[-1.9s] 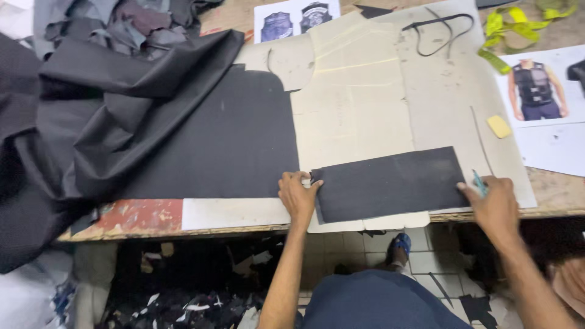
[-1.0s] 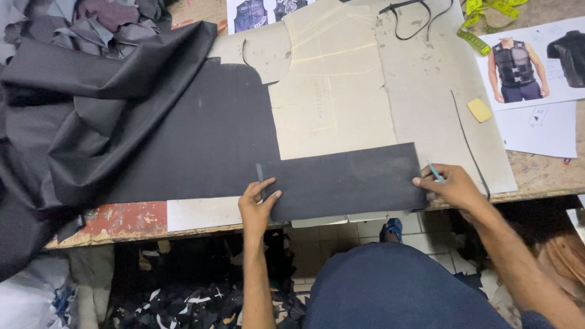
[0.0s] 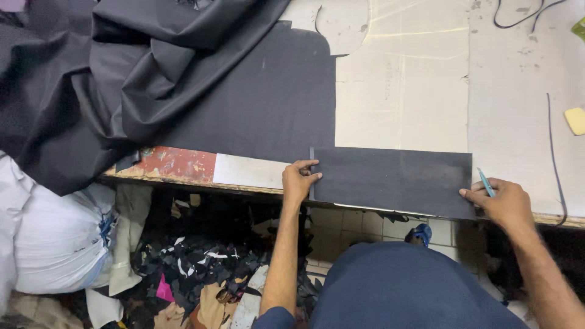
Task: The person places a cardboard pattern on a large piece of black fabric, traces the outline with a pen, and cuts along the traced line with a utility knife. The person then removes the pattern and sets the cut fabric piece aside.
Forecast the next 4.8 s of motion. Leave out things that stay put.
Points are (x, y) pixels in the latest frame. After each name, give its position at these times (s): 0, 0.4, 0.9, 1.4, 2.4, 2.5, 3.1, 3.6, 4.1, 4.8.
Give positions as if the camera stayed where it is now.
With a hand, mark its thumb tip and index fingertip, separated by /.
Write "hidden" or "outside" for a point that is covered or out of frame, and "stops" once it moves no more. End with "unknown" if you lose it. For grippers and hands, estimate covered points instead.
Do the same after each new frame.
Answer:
rectangular black fabric piece: (393, 182) (396, 179) (392, 179) (578, 148) outside outside outside outside outside outside
teal utility knife: (486, 184) (489, 183) (485, 188) outside (522, 118) (519, 117) (512, 122) (523, 205) (558, 177) outside
left hand: (320, 176)/(316, 161) (323, 177)/(319, 160) (322, 169)/(319, 157) (461, 139)/(466, 123) (477, 124)/(509, 115) (475, 124)/(507, 118) (490, 120)/(501, 112) (502, 113)/(499, 108) (502, 120)/(495, 107) outside
right hand: (462, 195)/(475, 198) (466, 194)/(482, 195) (462, 193)/(473, 194) outside (494, 131)/(503, 119) (494, 132)/(502, 120) (494, 142)/(500, 125) (508, 218)/(508, 199) (541, 199)/(544, 186) (574, 185)/outside

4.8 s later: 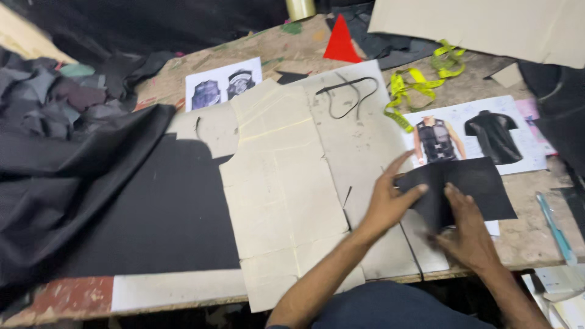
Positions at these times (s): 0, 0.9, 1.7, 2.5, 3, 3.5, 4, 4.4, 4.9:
rectangular black fabric piece: (454, 189) (324, 266) (321, 270) (329, 266) stops
left hand: (422, 190)/(414, 153) (270, 314)/(270, 302) (252, 289)/(251, 285) (258, 283)/(258, 286) (259, 283)/(259, 284) (259, 281)/(259, 284) (258, 281)/(257, 283) (255, 282)/(255, 284) (252, 285)/(251, 286)
right hand: (430, 233)/(447, 189) (350, 240)/(358, 221) (385, 260)/(383, 249) (392, 253)/(394, 244) (389, 250)/(391, 239) (384, 254)/(387, 240) (385, 257)/(389, 242) stops

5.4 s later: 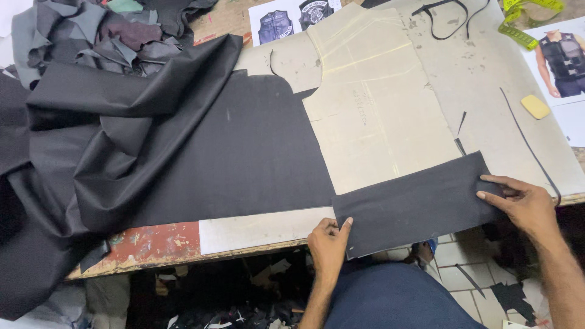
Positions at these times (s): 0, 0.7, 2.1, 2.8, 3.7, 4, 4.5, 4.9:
rectangular black fabric piece: (417, 206) (416, 205) (407, 209) (410, 208) (447, 167) (541, 149) outside hidden
left hand: (349, 221)/(339, 228) (347, 222)/(343, 229) (343, 221)/(334, 235) (351, 223)/(342, 231) (371, 167)/(373, 162) (431, 140)/(430, 132) (438, 123)/(433, 107) (356, 196)/(318, 188)
right hand: (481, 197)/(488, 179) (490, 192)/(490, 178) (476, 195)/(478, 181) (470, 195)/(476, 175) (523, 160)/(507, 135) outside outside unknown

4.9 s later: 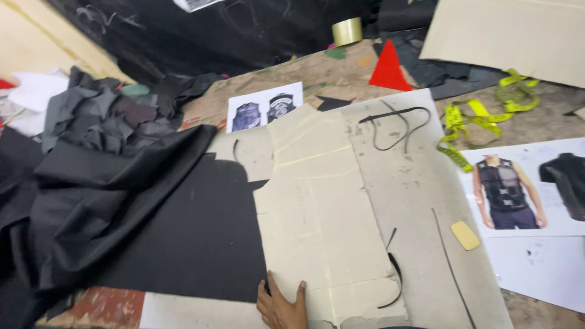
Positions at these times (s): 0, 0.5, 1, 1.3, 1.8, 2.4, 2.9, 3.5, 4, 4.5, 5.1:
cardboard vest pattern: (322, 215) (323, 217) (337, 197) (343, 188) (345, 184) (347, 185) (370, 180) (372, 186) (379, 186) (386, 181) (382, 185)
yellow tailor's chalk: (465, 235) (465, 235) (465, 235) (465, 235) (465, 235) (455, 226) (474, 248) (420, 256) (431, 264) (432, 255) (412, 284)
short black fabric offcut strip: (397, 277) (397, 277) (412, 261) (423, 255) hidden hidden hidden hidden hidden hidden hidden
left hand: (303, 284)/(267, 271) (275, 277)/(263, 273) (293, 249)/(295, 243) (305, 238)/(308, 233) (306, 235)/(307, 233) (324, 238)/(313, 229) (346, 237)/(335, 227) (367, 267)/(343, 230) (355, 259)/(331, 227) (354, 252)/(334, 222) (392, 302)/(391, 271)

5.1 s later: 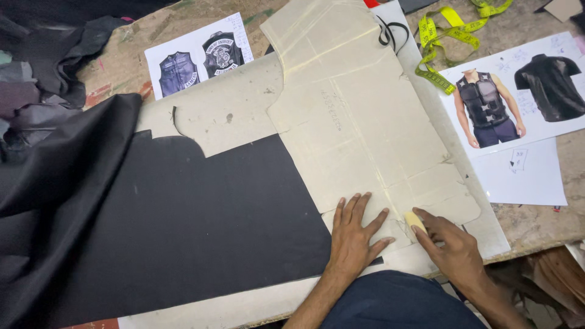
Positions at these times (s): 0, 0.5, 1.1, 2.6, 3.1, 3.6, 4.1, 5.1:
yellow tailor's chalk: (415, 221) (413, 233) (397, 205) (332, 49) (331, 53) (336, 61) (345, 78) (376, 140)
left hand: (393, 242)/(387, 211) (393, 239)/(394, 217) (393, 242)/(393, 220) (372, 127)/(341, 87) (362, 119)/(335, 86) (343, 109)/(332, 85) (343, 108)/(332, 85) (341, 104)/(331, 80)
right hand: (416, 231)/(417, 208) (412, 244)/(412, 222) (397, 216)/(397, 195) (330, 58)/(330, 37) (332, 58)/(331, 40) (336, 68)/(337, 49) (343, 85)/(345, 66) (374, 148)/(374, 129)

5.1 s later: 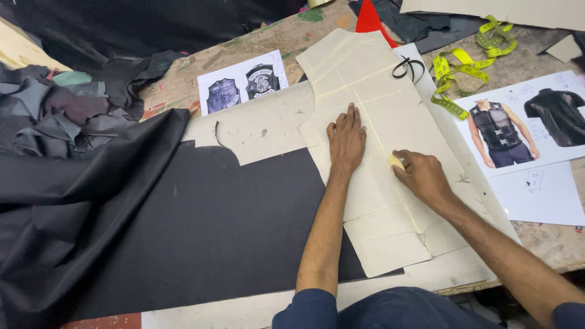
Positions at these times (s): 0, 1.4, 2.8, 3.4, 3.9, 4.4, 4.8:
yellow tailor's chalk: (396, 162) (439, 257) (516, 219) (517, 218) (518, 218) hidden hidden
left hand: (363, 129)/(355, 109) (363, 131)/(355, 111) (364, 129)/(355, 111) (326, 195)/(321, 179) (350, 249)/(339, 226) stops
right hand: (394, 169)/(394, 152) (436, 267)/(439, 246) (516, 223)/(524, 213) (482, 202)/(487, 187) (455, 162)/(456, 162) (446, 161)/(442, 160) (448, 165)/(447, 159)

